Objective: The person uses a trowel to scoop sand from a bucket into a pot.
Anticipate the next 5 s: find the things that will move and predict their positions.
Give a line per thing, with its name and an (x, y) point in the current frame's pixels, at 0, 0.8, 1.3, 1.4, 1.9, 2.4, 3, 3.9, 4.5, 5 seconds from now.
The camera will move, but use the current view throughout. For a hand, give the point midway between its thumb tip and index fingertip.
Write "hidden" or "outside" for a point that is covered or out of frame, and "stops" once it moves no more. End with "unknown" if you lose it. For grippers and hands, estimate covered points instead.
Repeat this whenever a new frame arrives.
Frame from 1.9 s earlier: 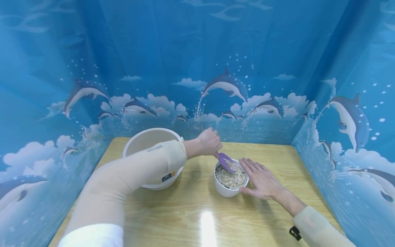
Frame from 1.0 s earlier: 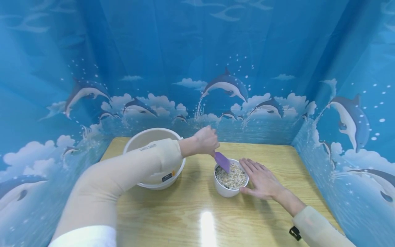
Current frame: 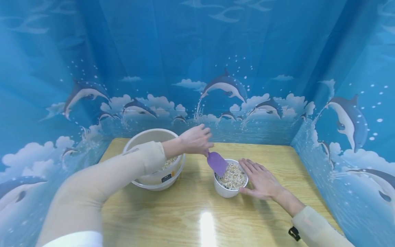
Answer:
purple plastic trowel: (215, 161) (205, 154) (193, 151) (191, 150) (180, 146) (172, 144) (162, 142) (158, 148) stops
left hand: (208, 152) (195, 143) (182, 140) (179, 139) (168, 134) (161, 132) (152, 130) (153, 136) stops

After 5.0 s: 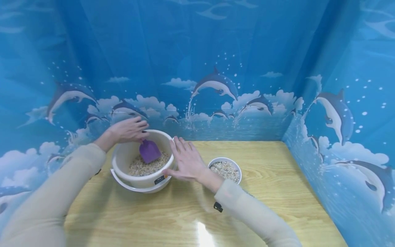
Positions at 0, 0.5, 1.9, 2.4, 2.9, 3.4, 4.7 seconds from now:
purple plastic trowel: (149, 150) (148, 149) (148, 147) (149, 150) (150, 155) (149, 157) (149, 163)
left hand: (144, 140) (144, 139) (148, 138) (148, 142) (148, 147) (146, 149) (146, 154)

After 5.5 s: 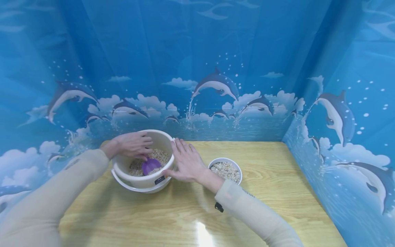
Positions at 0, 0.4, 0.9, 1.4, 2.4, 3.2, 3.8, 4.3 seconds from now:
purple plastic trowel: (151, 165) (151, 165) (152, 163) (152, 161) (152, 157) stops
left hand: (148, 157) (148, 157) (148, 154) (146, 151) (142, 148) stops

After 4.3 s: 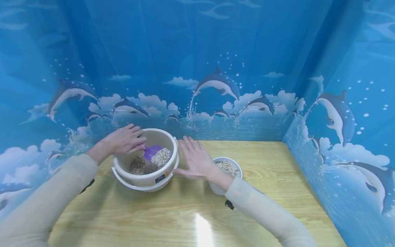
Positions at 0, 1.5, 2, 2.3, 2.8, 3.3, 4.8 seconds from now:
purple plastic trowel: (155, 154) (159, 149) (166, 149) (171, 151) (180, 153) (186, 156) (199, 161)
left hand: (142, 146) (146, 142) (152, 143) (158, 144) (168, 146) (174, 147) (187, 152)
right hand: (175, 155) (213, 167) (220, 168) (223, 170) (225, 172) (226, 173) (230, 172)

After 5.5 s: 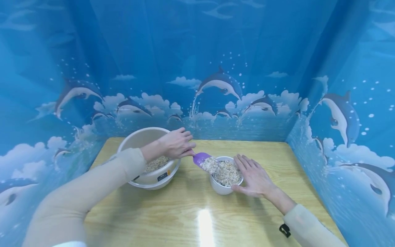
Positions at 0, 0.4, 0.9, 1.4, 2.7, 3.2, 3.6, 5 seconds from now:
purple plastic trowel: (203, 161) (202, 162) (205, 160) (206, 159) (207, 159) (208, 162) (211, 164) (217, 166)
left hand: (192, 153) (191, 154) (194, 153) (196, 152) (196, 151) (198, 152) (202, 154) (209, 154)

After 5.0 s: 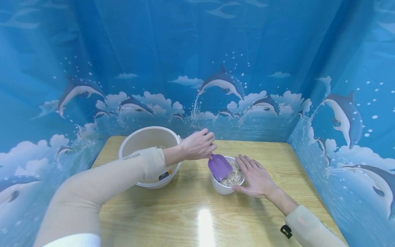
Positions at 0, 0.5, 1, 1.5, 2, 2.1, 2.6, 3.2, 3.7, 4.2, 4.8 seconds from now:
purple plastic trowel: (218, 165) (218, 160) (211, 156) (198, 154) (192, 150) (191, 150) (183, 148) (171, 147) (162, 147) (157, 149) (153, 150)
left hand: (210, 154) (207, 149) (197, 148) (183, 147) (176, 144) (175, 144) (168, 141) (154, 141) (146, 141) (143, 141) (140, 141)

